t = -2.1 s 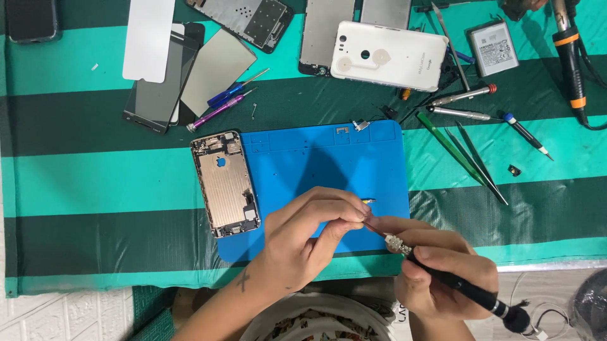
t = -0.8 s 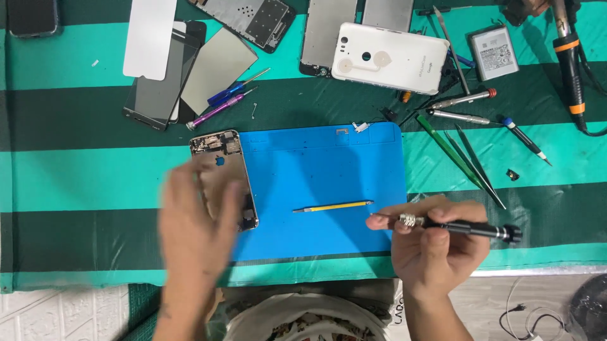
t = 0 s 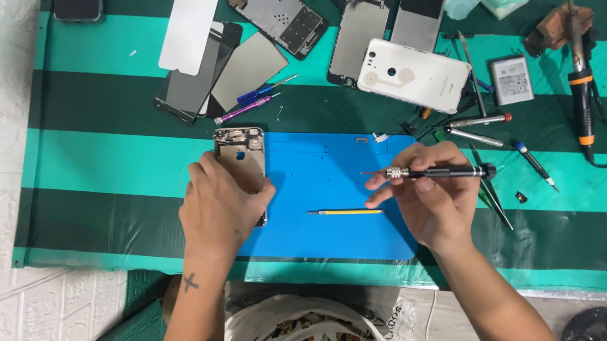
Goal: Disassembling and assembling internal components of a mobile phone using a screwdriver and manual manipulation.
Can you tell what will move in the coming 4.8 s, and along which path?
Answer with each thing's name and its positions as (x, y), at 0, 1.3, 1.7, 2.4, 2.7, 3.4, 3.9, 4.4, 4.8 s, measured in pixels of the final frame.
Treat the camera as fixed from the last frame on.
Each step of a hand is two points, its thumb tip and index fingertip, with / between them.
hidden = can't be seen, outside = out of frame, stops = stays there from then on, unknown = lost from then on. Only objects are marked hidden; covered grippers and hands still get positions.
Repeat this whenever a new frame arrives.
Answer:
gold iPhone rear housing: (240, 176) (315, 93) (313, 93) (314, 93) (313, 92) (314, 94) (314, 93) (315, 94) (322, 101)
black precision screwdriver: (434, 172) (414, 193) (407, 198) (401, 203) (399, 203) (397, 210) (396, 209) (393, 211) (397, 201)
left hand: (272, 182)/(214, 165) (310, 140)/(312, 81) (304, 134)/(312, 81) (307, 135)/(310, 80) (307, 133)/(311, 79) (308, 134)/(312, 80) (309, 134)/(311, 80) (311, 136)/(308, 81) (344, 169)/(321, 88)
right hand: (418, 181)/(415, 172) (384, 193)/(385, 190) (372, 199)/(373, 197) (366, 202)/(368, 202) (366, 202)/(365, 201) (362, 207)/(363, 203) (362, 205)/(364, 202) (356, 206)/(359, 203) (365, 201)/(358, 189)

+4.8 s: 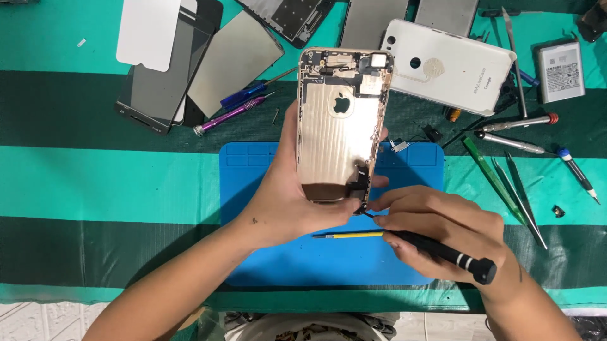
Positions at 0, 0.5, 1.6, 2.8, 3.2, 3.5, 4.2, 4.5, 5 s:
gold iPhone rear housing: (341, 133) (335, 133) (335, 132) (332, 127) (330, 125) (330, 125) (333, 128) stops
black precision screwdriver: (432, 245) (422, 230) (420, 225) (423, 221) (429, 216) (446, 207) (447, 216) (443, 218) (452, 219)
left hand: (362, 201)/(332, 95) (357, 193)/(323, 96) (353, 192)/(310, 97) (353, 187)/(319, 94) (352, 186)/(313, 93) (354, 188)/(319, 95) (354, 185)/(327, 96) (352, 183)/(327, 97) (343, 187)/(310, 98)
right hand: (390, 242)/(381, 226) (397, 237)/(387, 216) (426, 245)/(433, 229) (416, 237)/(429, 222) (428, 234)/(456, 214) (459, 216)/(488, 195) (463, 234)/(497, 211) (453, 235)/(489, 219) (473, 235)/(521, 226)

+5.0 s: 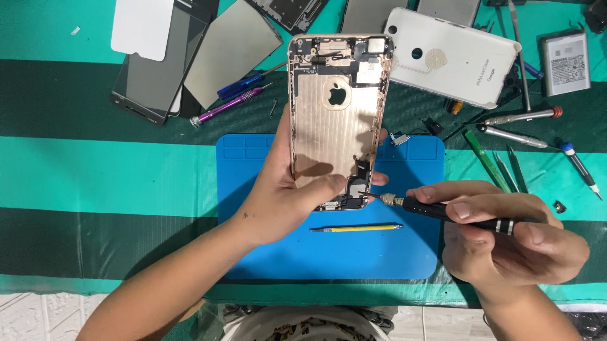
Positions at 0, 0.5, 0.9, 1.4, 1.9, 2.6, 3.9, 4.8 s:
gold iPhone rear housing: (336, 123) (340, 128) (339, 128) (336, 129) (331, 130) (296, 140) (348, 143) (349, 143)
black precision screwdriver: (452, 215) (459, 220) (440, 224) (434, 225) (420, 226) (406, 226) (478, 220) (463, 226)
left hand: (342, 181)/(309, 91) (353, 196)/(341, 104) (349, 189)/(332, 95) (351, 187)/(322, 89) (349, 184)/(324, 96) (311, 207)/(286, 98) (357, 214)/(338, 102) (355, 209)/(340, 107)
right hand: (473, 231)/(523, 222) (472, 244)/(525, 235) (451, 240)/(481, 234) (446, 241)/(477, 235) (437, 254)/(438, 236) (397, 229)/(420, 217) (479, 230)/(550, 203) (462, 238)/(525, 221)

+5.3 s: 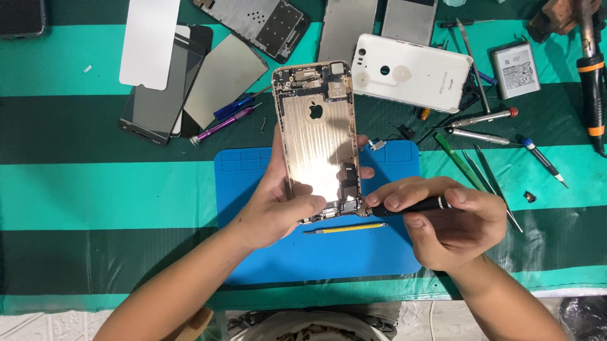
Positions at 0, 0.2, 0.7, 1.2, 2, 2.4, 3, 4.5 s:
gold iPhone rear housing: (318, 142) (316, 140) (317, 105) (324, 79) (314, 111) (307, 109) (309, 109) (302, 107)
black precision screwdriver: (413, 207) (407, 211) (417, 180) (451, 182) (378, 174) (386, 168) (393, 168) (413, 159)
left hand: (328, 196)/(307, 111) (328, 193)/(307, 110) (327, 160)/(300, 67) (335, 141)/(303, 40) (299, 138)/(298, 75) (290, 139)/(296, 80) (289, 134)/(295, 83) (278, 121)/(301, 86)
right hand: (415, 216)/(449, 195) (410, 222)/(443, 204) (413, 186)/(446, 151) (455, 189)/(533, 140) (372, 185)/(417, 156) (379, 177)/(434, 150) (390, 180)/(444, 149) (416, 168)/(472, 128)

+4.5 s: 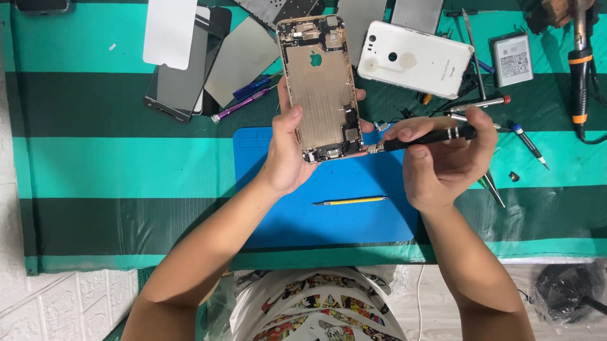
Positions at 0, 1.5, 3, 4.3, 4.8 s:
gold iPhone rear housing: (322, 90) (307, 81) (315, 90) (303, 87) (302, 86)
black precision screwdriver: (417, 139) (397, 147) (417, 156) (401, 148) (399, 151)
left hand: (301, 102)/(320, 70) (304, 114)/(286, 62) (306, 134)/(313, 76) (309, 130)/(316, 73) (308, 130)/(298, 68)
right hand: (420, 147)/(470, 113) (399, 153)/(431, 137) (412, 165)/(471, 144) (415, 151)/(444, 137) (413, 159)/(442, 144)

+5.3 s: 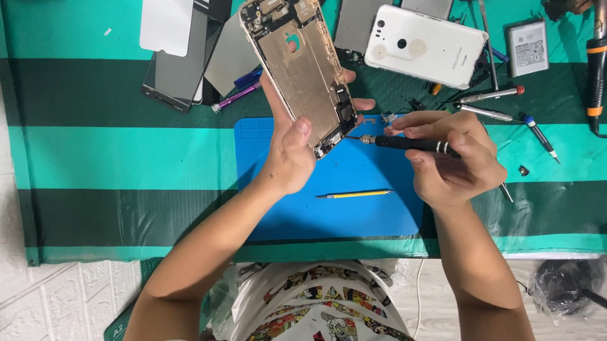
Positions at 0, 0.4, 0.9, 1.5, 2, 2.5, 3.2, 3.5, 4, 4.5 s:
gold iPhone rear housing: (301, 73) (299, 72) (311, 72) (314, 72) (330, 76) (343, 84) (350, 89) stops
black precision screwdriver: (406, 143) (405, 142) (467, 110) (417, 121) (442, 127) (445, 145) (431, 157) (424, 168) (425, 165) (424, 161)
small silver phone component: (390, 117) (390, 117) (390, 117) (390, 119) (402, 108) (395, 128) (387, 134) (383, 138) (384, 139) (396, 138)
left hand: (306, 118)/(296, 55) (304, 114)/(292, 51) (336, 114)/(287, 51) (347, 124)/(322, 54) (349, 135)/(328, 58) (354, 142)/(338, 59) (361, 141)/(347, 71) (360, 141)/(346, 73) (361, 142)/(346, 72) (346, 129)/(330, 61)
right hand: (414, 153)/(456, 135) (416, 150)/(455, 134) (491, 104)/(525, 65) (396, 123)/(393, 114) (408, 114)/(415, 115) (402, 133)/(405, 129) (396, 143)/(399, 143) (392, 152)/(391, 153) (391, 145)/(397, 149) (387, 146)/(405, 149)

